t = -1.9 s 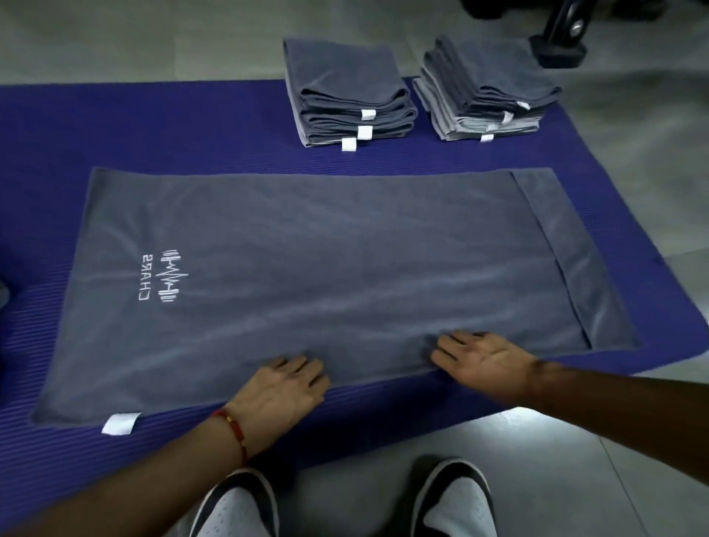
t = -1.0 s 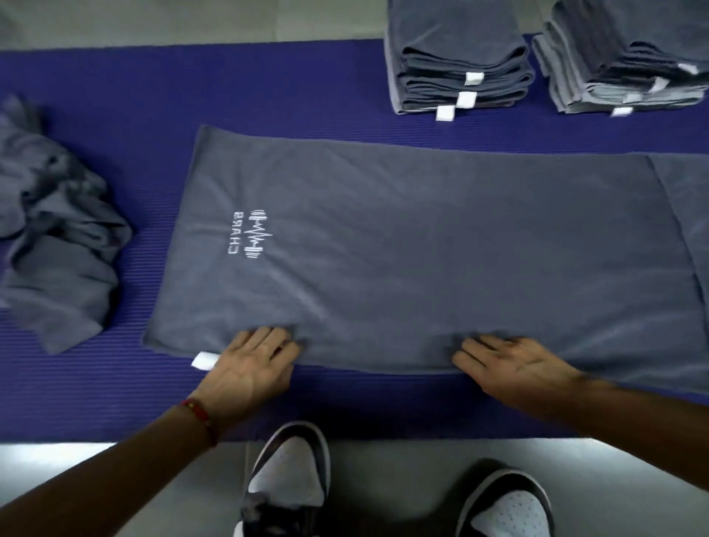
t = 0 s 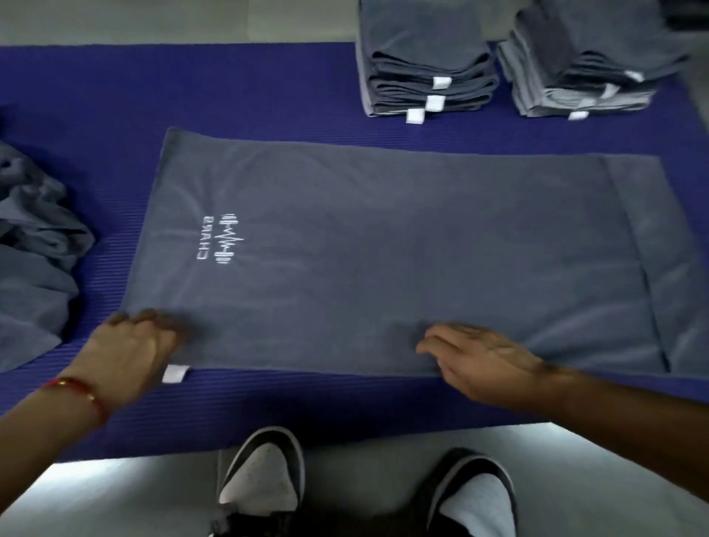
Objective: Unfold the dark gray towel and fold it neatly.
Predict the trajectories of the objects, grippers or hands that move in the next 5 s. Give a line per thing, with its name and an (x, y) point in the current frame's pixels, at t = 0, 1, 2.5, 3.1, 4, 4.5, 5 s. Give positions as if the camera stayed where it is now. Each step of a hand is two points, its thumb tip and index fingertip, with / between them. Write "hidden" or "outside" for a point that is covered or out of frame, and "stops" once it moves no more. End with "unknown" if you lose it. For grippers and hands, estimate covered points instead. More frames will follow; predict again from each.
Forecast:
dark gray towel with white logo: (404, 255) (422, 258) (396, 254) (349, 255) (456, 272) (507, 268) (528, 263)
left hand: (161, 359)/(167, 352) (489, 221)/(493, 190) (255, 182)/(261, 154) (173, 147)/(184, 142) (468, 104)/(460, 110) (672, 119)/(670, 121) (646, 163)/(648, 167)
right hand: (446, 360)/(422, 349) (702, 301)/outside (263, 301)/(278, 257) (121, 402)/(125, 363) (616, 321)/(630, 316) outside outside

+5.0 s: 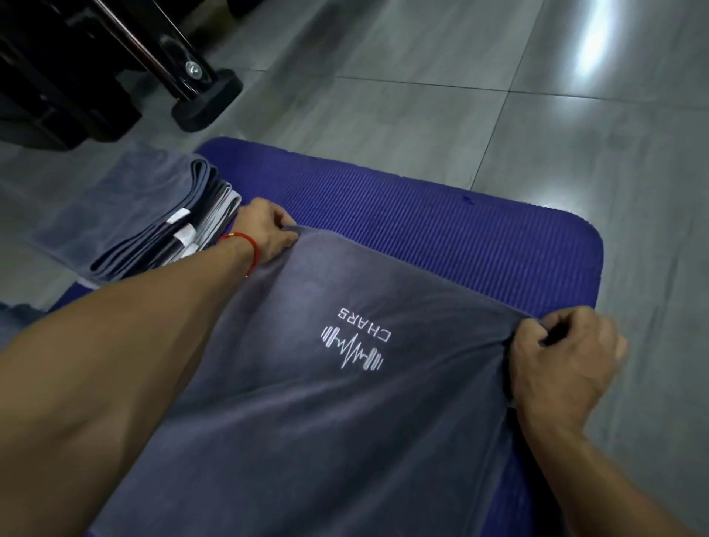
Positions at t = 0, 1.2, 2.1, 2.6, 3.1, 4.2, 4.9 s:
dark gray towel with white logo: (327, 404) outside hidden hidden outside outside outside
left hand: (289, 236)/(293, 236) outside unknown
right hand: (544, 328)/(545, 331) (213, 142)/(271, 146) unknown

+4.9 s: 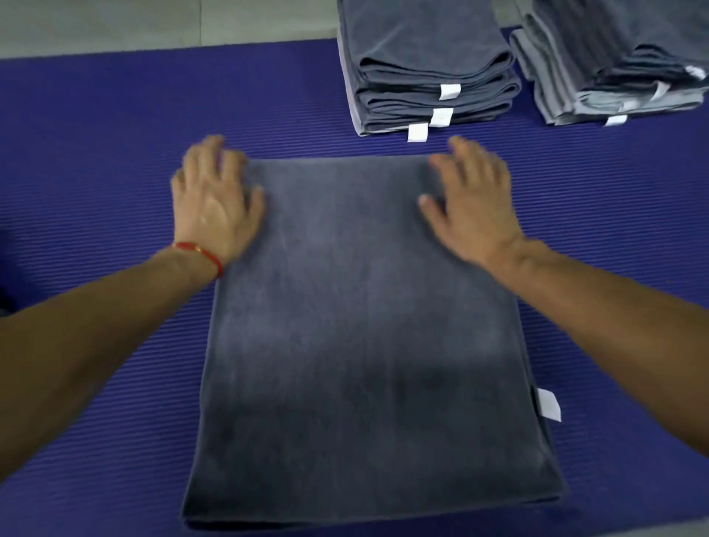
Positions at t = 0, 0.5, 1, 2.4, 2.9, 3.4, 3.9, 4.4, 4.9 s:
dark gray towel with white logo: (366, 327) (362, 321) (362, 321) (365, 327) (369, 318) (370, 305) (366, 313) (363, 307) (334, 324)
left hand: (260, 191)/(241, 167) (326, 420)/(342, 368) (254, 517)/(300, 448) (179, 364)/(185, 371) (198, 287)/(192, 288) (204, 282)/(200, 288) (222, 371)/(201, 332) (369, 365)/(381, 315) (385, 315)/(390, 300)
right hand: (425, 200)/(439, 163) (432, 383)/(424, 328) (493, 477)/(483, 412) (559, 354)/(558, 359) (535, 267)/(536, 276) (518, 241)/(526, 254) (497, 299)/(518, 329) (495, 298)/(506, 294) (439, 281)/(446, 289)

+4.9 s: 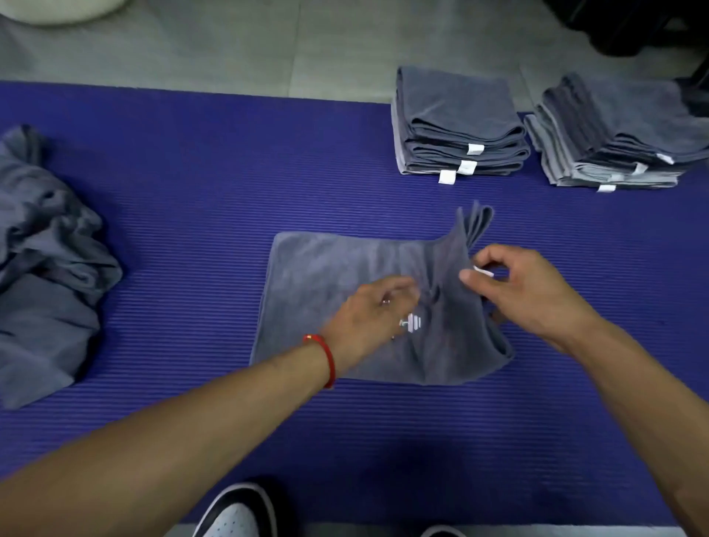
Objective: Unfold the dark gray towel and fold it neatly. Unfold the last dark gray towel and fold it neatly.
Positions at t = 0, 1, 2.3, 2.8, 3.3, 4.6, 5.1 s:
dark gray towel with white logo: (371, 304) (324, 304) (389, 285) (397, 285) (505, 61) (464, 88) (464, 88)
dark gray towel with white logo: (50, 266) (50, 266) (50, 266) (50, 266) hidden outside outside
left hand: (417, 291)/(420, 285) (277, 257)/(276, 245) (341, 278)/(327, 292) (344, 263)/(341, 264) (430, 46)/(428, 40) (106, 275)/(119, 263) (168, 246)/(183, 255)
right hand: (460, 270)/(465, 278) (360, 318)/(353, 285) (437, 294)/(456, 290) (450, 290)/(453, 296) (575, 72)/(584, 56) (258, 297)/(247, 295) (269, 277)/(261, 276)

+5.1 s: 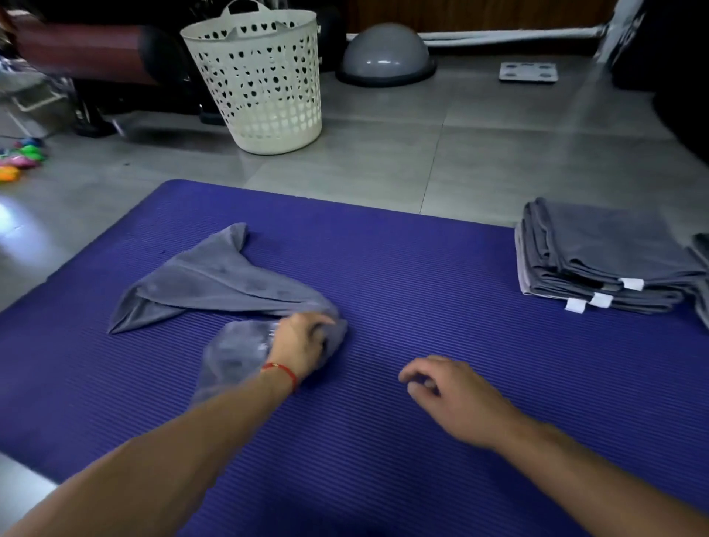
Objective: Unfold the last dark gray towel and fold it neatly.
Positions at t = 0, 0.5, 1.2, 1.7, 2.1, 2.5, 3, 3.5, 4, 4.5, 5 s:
dark gray towel with white logo: (244, 304) (374, 370) (411, 402) (409, 402) (428, 418) (431, 408) (420, 410) (475, 344) (620, 439) outside outside
left hand: (322, 328)/(330, 337) (338, 381)/(340, 344) (436, 378)/(437, 377) (348, 424)/(348, 419) (407, 336)/(413, 336) (353, 442)/(358, 384) (288, 421)/(303, 404) (329, 216)/(330, 227) (568, 299)/(581, 308) outside outside
right hand: (405, 377)/(395, 373) (491, 405)/(483, 383) (428, 411)/(420, 366) (437, 398)/(429, 397) (435, 362)/(439, 355) (500, 375)/(500, 350) (484, 384)/(491, 389) (684, 284)/(675, 274) outside outside outside

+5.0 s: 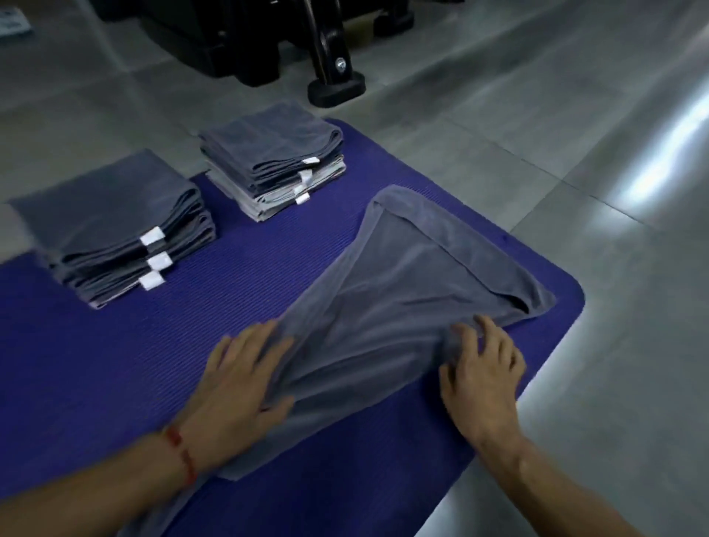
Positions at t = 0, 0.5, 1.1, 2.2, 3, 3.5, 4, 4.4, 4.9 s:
dark gray towel with white logo: (360, 327) (240, 394) (217, 369) outside (123, 502) (164, 476) (160, 477) (182, 458) (231, 417)
left hand: (289, 399)/(289, 344) outside outside outside outside outside outside outside (269, 446)/(276, 407)
right hand: (447, 371)/(459, 335) (201, 444)/(165, 421) (211, 465)/(169, 448) outside outside (404, 497)/(366, 477) (384, 469)/(367, 459) (425, 452)/(391, 445) (495, 344)/(512, 359)

